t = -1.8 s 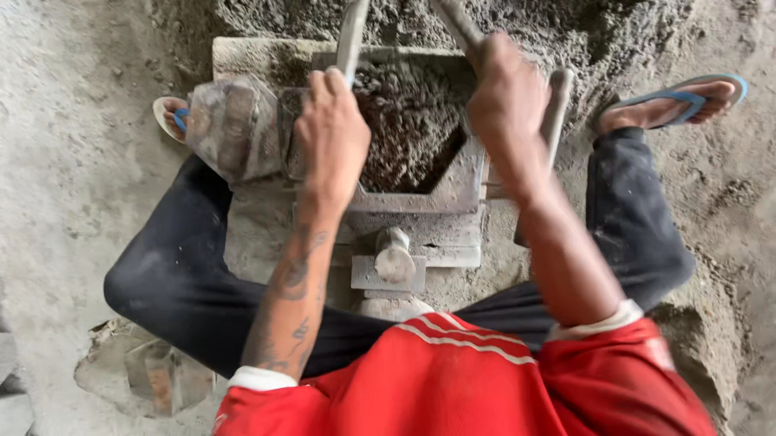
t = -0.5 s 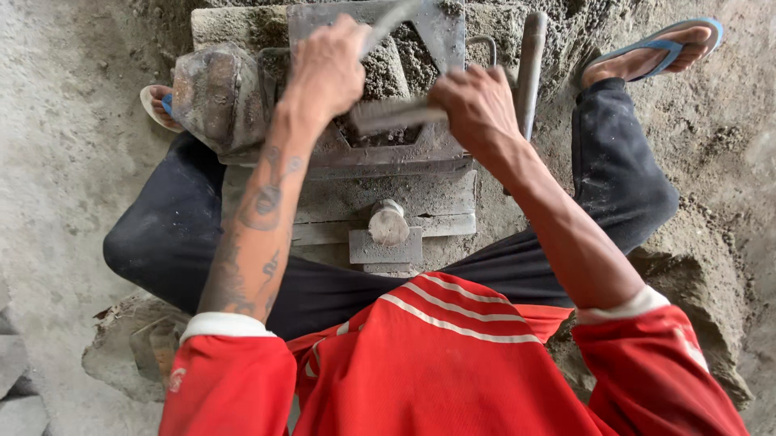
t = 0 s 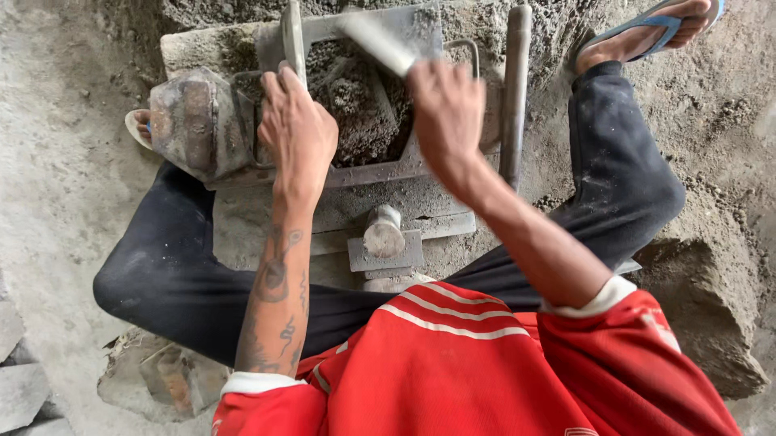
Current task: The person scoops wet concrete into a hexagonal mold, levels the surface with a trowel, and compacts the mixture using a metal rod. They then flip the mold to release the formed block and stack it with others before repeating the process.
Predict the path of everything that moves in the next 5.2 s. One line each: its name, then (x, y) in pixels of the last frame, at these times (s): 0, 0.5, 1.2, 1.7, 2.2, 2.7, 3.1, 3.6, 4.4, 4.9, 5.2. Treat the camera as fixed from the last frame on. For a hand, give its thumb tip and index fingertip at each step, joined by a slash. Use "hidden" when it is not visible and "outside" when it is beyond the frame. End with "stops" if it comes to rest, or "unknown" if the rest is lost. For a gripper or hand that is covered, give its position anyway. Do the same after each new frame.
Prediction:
thick flat scraper board: (293, 46) (307, 67) (302, 62) (275, 59) (260, 74) (256, 49) (348, 58) (300, 78) (284, 73) (297, 69) (295, 64)
cement-coated metal scraper plate: (380, 44) (514, 140) (479, 36) outside outside outside (387, 12) (401, 61) (509, 91) (489, 94) (471, 91)
left hand: (303, 108)/(281, 74) (302, 92)/(285, 59) (299, 91)/(290, 71) (282, 94)/(265, 76) (270, 103)/(249, 86) (281, 92)/(258, 69) (318, 116)/(317, 82) (323, 105)/(297, 91) (279, 89)/(279, 82) (289, 85)/(280, 67) (293, 82)/(271, 61)
right hand: (439, 75)/(432, 62) (531, 155)/(533, 126) (488, 36)/(486, 30) outside outside outside (407, 32)/(400, 32) (416, 129)/(429, 100) (513, 105)/(509, 94) (493, 111)/(490, 113) (484, 104)/(483, 113)

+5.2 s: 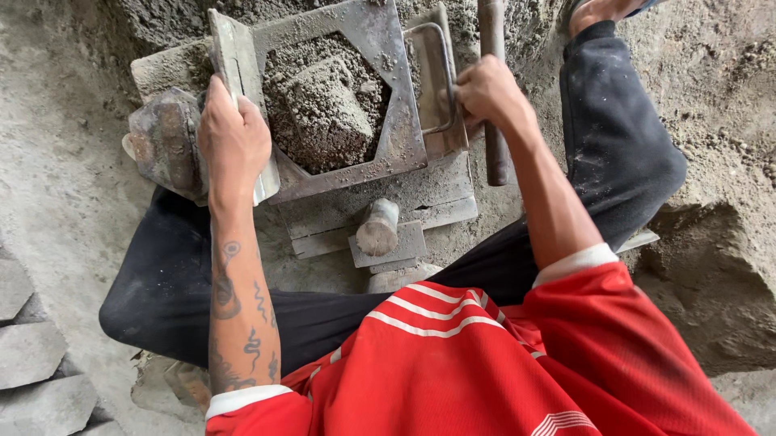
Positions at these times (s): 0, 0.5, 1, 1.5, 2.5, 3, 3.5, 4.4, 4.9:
thick flat scraper board: (240, 85) (247, 82) (255, 59) (271, 57) (262, 104) (237, 89) (286, 59) hidden hidden
cement-coated metal scraper plate: (436, 82) (417, 11) outside (293, 11) (271, 4) outside (315, 34) (348, 174) (353, 18)
left hand: (239, 105)/(217, 84) (238, 107)/(232, 98) (240, 109)/(232, 97) (253, 118)/(241, 99) (228, 125)/(223, 116) (221, 131)/(195, 113) (262, 136)/(254, 117) (251, 93)/(267, 109) unknown
right hand: (451, 95)/(453, 104) (418, 17)/(423, 26) outside (339, 38)/(352, 35) outside outside (365, 45)/(353, 48) (387, 156)/(390, 152) (378, 24)/(388, 50)

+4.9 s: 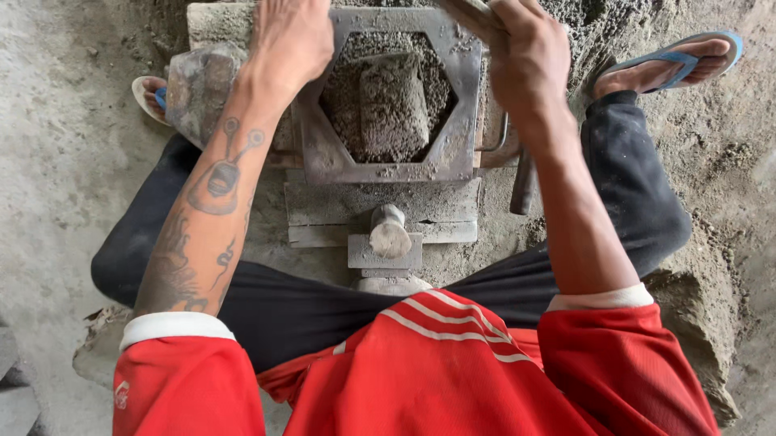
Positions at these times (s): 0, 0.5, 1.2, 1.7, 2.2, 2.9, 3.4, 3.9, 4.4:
cement-coated metal scraper plate: (467, 17) outside outside (443, 7) hidden hidden hidden hidden hidden
hexagonal press plate with wooden handle: (158, 358) (158, 358) (158, 358) (158, 358) (158, 358) (158, 358) (131, 381) (39, 342) (392, 95)
right hand: (487, 30)/(489, 56) outside outside (496, 13)/(434, 17) (464, 93)/(461, 68) (114, 357)/(92, 356) (125, 379)/(118, 382) (18, 355)/outside unknown

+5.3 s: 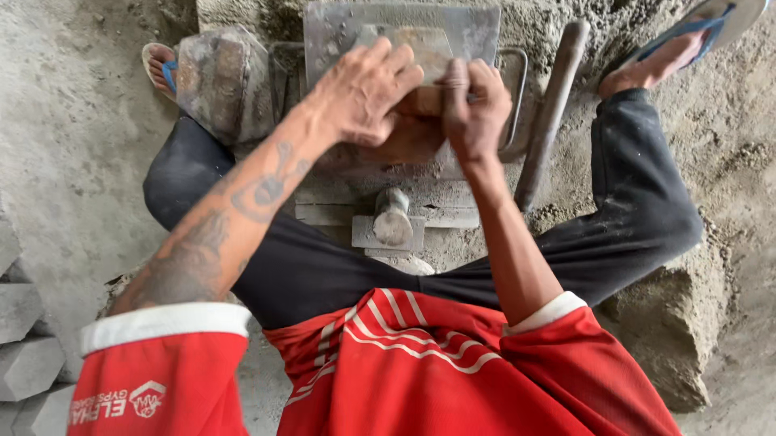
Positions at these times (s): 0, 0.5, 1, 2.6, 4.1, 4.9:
hexagonal press plate with wooden handle: (410, 97) (406, 106) (398, 105) (389, 109) (388, 111) (387, 99)
metal rod: (549, 115) (554, 131) (447, 167) (419, 226) (434, 166) (395, 141)
left hand: (384, 115)/(410, 85) (387, 125)/(406, 106) (392, 154)/(385, 88) (359, 157)/(352, 62) (363, 159)/(353, 62) (360, 157)/(342, 63)
right hand: (471, 70)/(464, 92) (524, 189)/(525, 189) (414, 324)/(410, 318) (422, 272)/(427, 312) (432, 214)/(425, 247) (397, 201)/(392, 242)

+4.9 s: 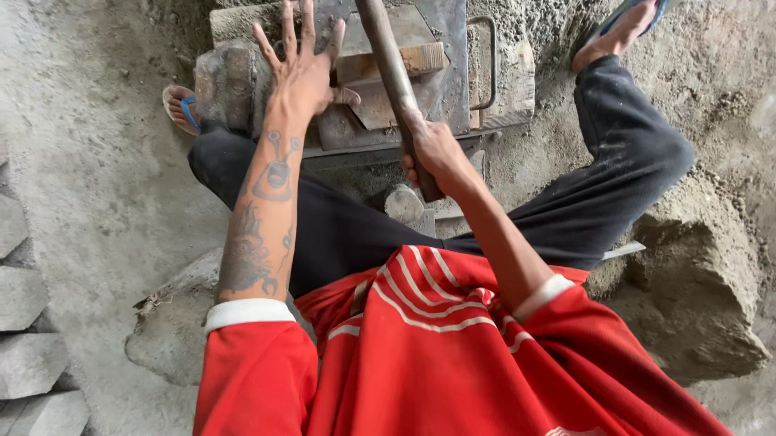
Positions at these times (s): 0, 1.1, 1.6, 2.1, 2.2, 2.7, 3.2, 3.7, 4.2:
hexagonal press plate with wooden handle: (386, 65) (395, 68) (394, 62) (160, 227) (149, 271) (215, 347) (207, 334) (207, 334) hidden
metal rod: (398, 87) (478, 107) stops
left hand: (369, 109)/(344, 27) (406, 87)/(391, 12) (367, 76)/(366, 48) unknown
right hand: (408, 116)/(409, 161) (486, 110)/(486, 121) (429, 78)/(426, 53) (160, 232)/(154, 211) (146, 291)/(114, 272) (221, 363)/(198, 352) (151, 322)/(134, 315) (624, 172)/(600, 160) (615, 269)/(610, 278)

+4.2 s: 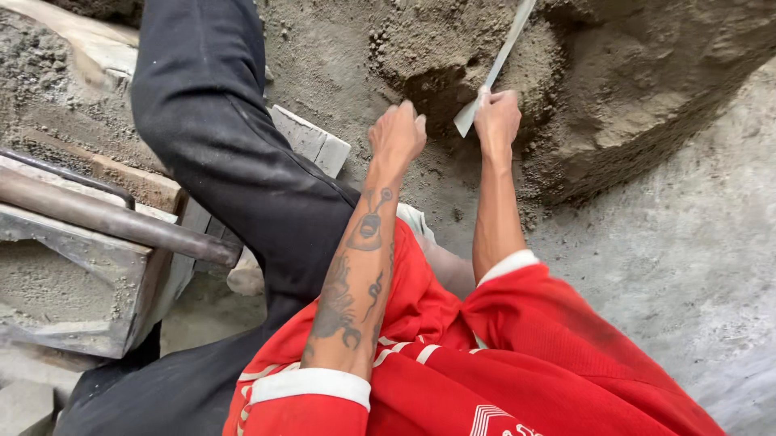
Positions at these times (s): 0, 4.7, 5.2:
thin smooth metal plate: (497, 67) outside (28, 387)
right hand: (483, 95)/(492, 105) outside/(6, 375) outside/(8, 378)

